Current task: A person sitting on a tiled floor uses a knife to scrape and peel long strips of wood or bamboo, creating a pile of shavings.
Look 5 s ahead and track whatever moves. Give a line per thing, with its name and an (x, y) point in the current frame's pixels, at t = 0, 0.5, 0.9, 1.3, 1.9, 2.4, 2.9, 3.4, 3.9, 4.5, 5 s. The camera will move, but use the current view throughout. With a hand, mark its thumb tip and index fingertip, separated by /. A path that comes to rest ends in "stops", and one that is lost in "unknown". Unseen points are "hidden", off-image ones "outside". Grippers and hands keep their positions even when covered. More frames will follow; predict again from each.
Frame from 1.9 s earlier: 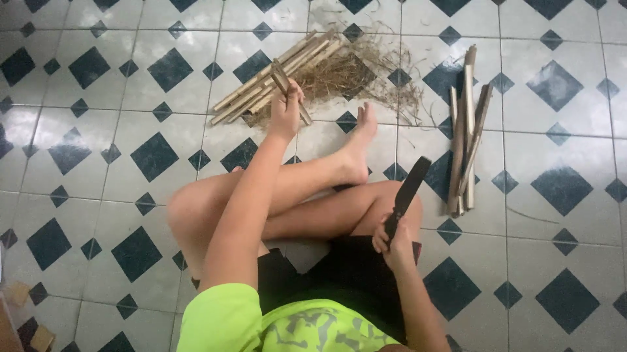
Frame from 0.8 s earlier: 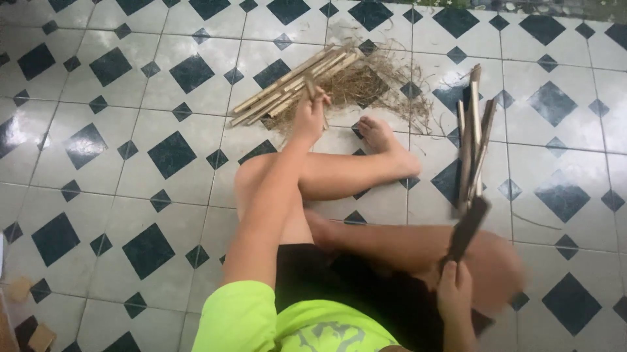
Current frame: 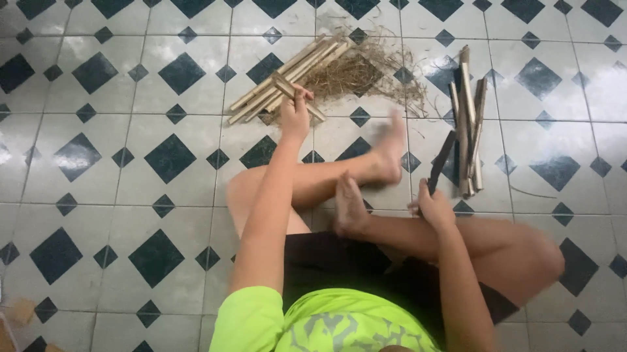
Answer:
split bamboo strip: (298, 96) (298, 91) (306, 91) (301, 85) (310, 77) (299, 72) (301, 79) (295, 84) (292, 84) (288, 84) (286, 80)
black knife: (438, 171) (455, 175) (451, 175) (424, 154) (354, 86) (322, 99) (314, 114) (311, 112) stops
left hand: (298, 85)/(307, 95) (299, 81)/(311, 93) (311, 84)/(316, 88) (306, 79)/(313, 81) (319, 77)/(322, 88) (308, 79)/(313, 60) (299, 77)/(305, 86) (293, 79)/(303, 96) (294, 80)/(304, 98) (288, 79)/(299, 94) (283, 75)/(295, 92)
right hand: (419, 179)/(415, 199) (438, 179)/(419, 194) (441, 174)/(415, 188) (411, 152)/(393, 165) (353, 97)/(348, 107) (335, 110)/(329, 122) (325, 121)/(322, 137) (326, 119)/(323, 139) (325, 117)/(323, 136) (324, 114)/(323, 130) (322, 117)/(322, 135)

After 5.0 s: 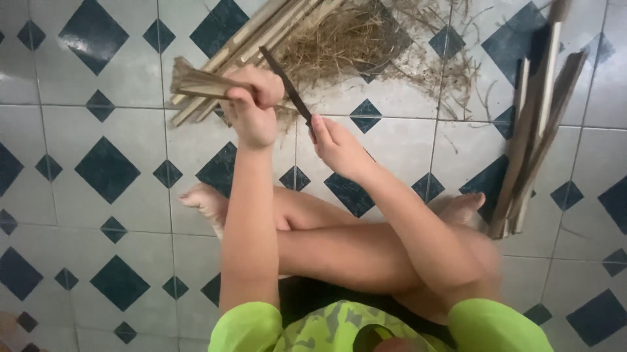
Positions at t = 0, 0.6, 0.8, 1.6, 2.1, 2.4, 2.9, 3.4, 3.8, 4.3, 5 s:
split bamboo strip: (241, 92) (237, 90) (230, 88) (222, 90) (224, 91) (223, 90) (235, 98) stops
black knife: (296, 99) (298, 101) (299, 103) (303, 107) (296, 108) (299, 109) (311, 114) (293, 106) (301, 105) (294, 102) (299, 107)
left hand: (230, 96)/(265, 102) (226, 91)/(257, 94) (222, 90)/(254, 91) (205, 88)/(242, 91) (207, 90)/(243, 92) (209, 89)/(245, 89) (215, 102)/(259, 113) (223, 110)/(259, 118) (227, 107)/(258, 120) (227, 105)/(259, 119) (222, 102)/(255, 116)

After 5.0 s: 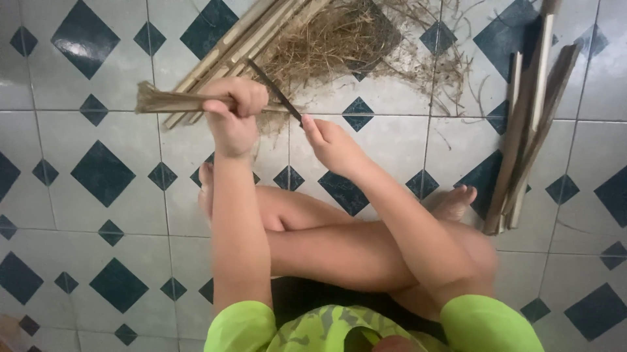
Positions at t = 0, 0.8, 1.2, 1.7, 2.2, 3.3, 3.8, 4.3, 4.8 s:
split bamboo strip: (220, 105) (225, 118) (226, 127) (231, 125) (229, 121) (203, 100) (200, 100) (213, 103) (217, 107)
black knife: (288, 106) (287, 110) (292, 115) (296, 128) (302, 138) (282, 116) (295, 109) (284, 106) (288, 108)
left hand: (199, 112)/(240, 121) (233, 120)/(241, 133) (270, 125)/(236, 141) (270, 126)/(247, 142) (268, 115)/(246, 138) (214, 72)/(222, 104) (207, 70)/(221, 106) (225, 78)/(232, 107) (202, 111)/(242, 117)
right hand: (307, 118)/(307, 149) (308, 123)/(312, 155) (306, 126)/(310, 155) (305, 132)/(304, 157) (306, 137)/(303, 154) (297, 134)/(300, 156) (304, 123)/(308, 148) stops

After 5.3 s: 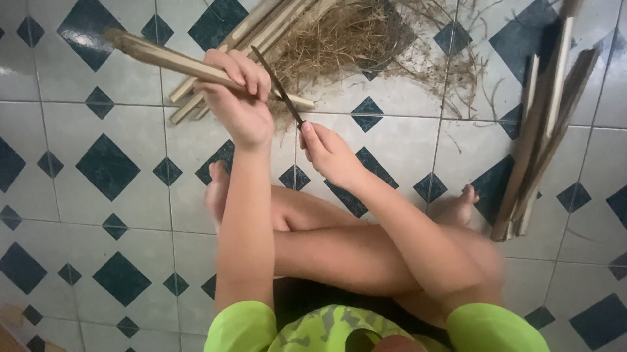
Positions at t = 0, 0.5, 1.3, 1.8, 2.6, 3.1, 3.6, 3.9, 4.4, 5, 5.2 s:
split bamboo strip: (216, 75) (247, 56) (242, 58) (242, 52) (241, 60) (226, 90) (241, 94) (238, 93) (242, 103) (241, 102) (236, 99)
black knife: (288, 103) (305, 84) (312, 96) (313, 93) (350, 65) (335, 71) (304, 98) (301, 99) (295, 99) stops
left hand: (198, 86)/(238, 79) (268, 65)/(269, 54) (260, 65)/(262, 54) (264, 64)/(268, 52) (259, 65)/(266, 61) (225, 68)/(259, 95) (254, 70)/(268, 108) (245, 67)/(264, 107) (251, 78)/(265, 117) (261, 84)/(270, 107) (257, 85)/(261, 109)
right hand: (308, 124)/(305, 149) (320, 111)/(314, 136) (324, 112)/(328, 138) (325, 113)/(327, 139) (361, 79)/(348, 110) (343, 87)/(336, 115) (324, 111)/(320, 142) (319, 111)/(319, 145) (316, 111)/(319, 148) (318, 114)/(323, 151) (317, 113)/(324, 150)

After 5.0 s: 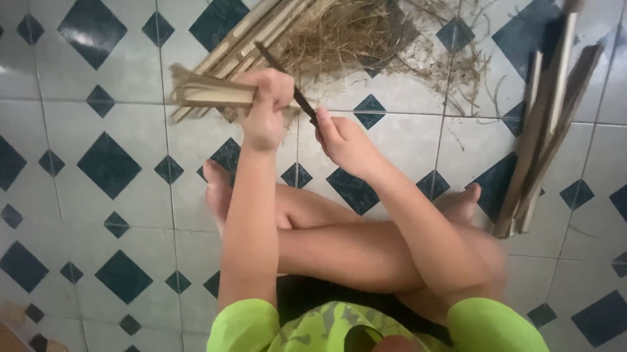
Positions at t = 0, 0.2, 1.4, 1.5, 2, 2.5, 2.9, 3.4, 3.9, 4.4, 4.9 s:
split bamboo strip: (243, 96) (238, 93) (242, 92) (241, 91) (229, 92) (249, 100) (252, 98) (233, 92) (233, 88) (235, 90) (230, 65)
black knife: (298, 96) (296, 93) (304, 97) (296, 93) (294, 93) (300, 96) (299, 94) (302, 100) (297, 101) (311, 100) (298, 92)
left hand: (263, 77)/(272, 101) (259, 79)/(263, 103) (270, 79)/(265, 104) (269, 77)/(265, 103) (263, 79)/(260, 104) (278, 80)/(271, 116) (287, 78)/(270, 113) (266, 75)/(259, 109) (259, 79)/(255, 101) (260, 81)/(257, 102) (235, 78)/(259, 75)

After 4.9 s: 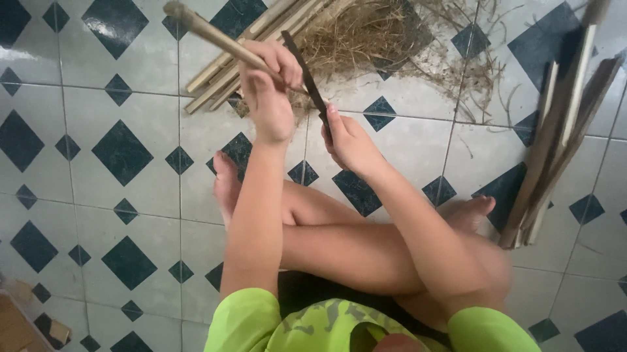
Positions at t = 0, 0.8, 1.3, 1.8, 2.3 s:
split bamboo strip: (250, 59) (257, 56) (264, 60) stops
left hand: (255, 71)/(277, 70) (263, 70)/(291, 69) (276, 74)/(301, 73) (275, 71)/(303, 69) (272, 70)/(296, 65)
right hand: (333, 105)/(327, 142) (337, 103)/(336, 143) stops

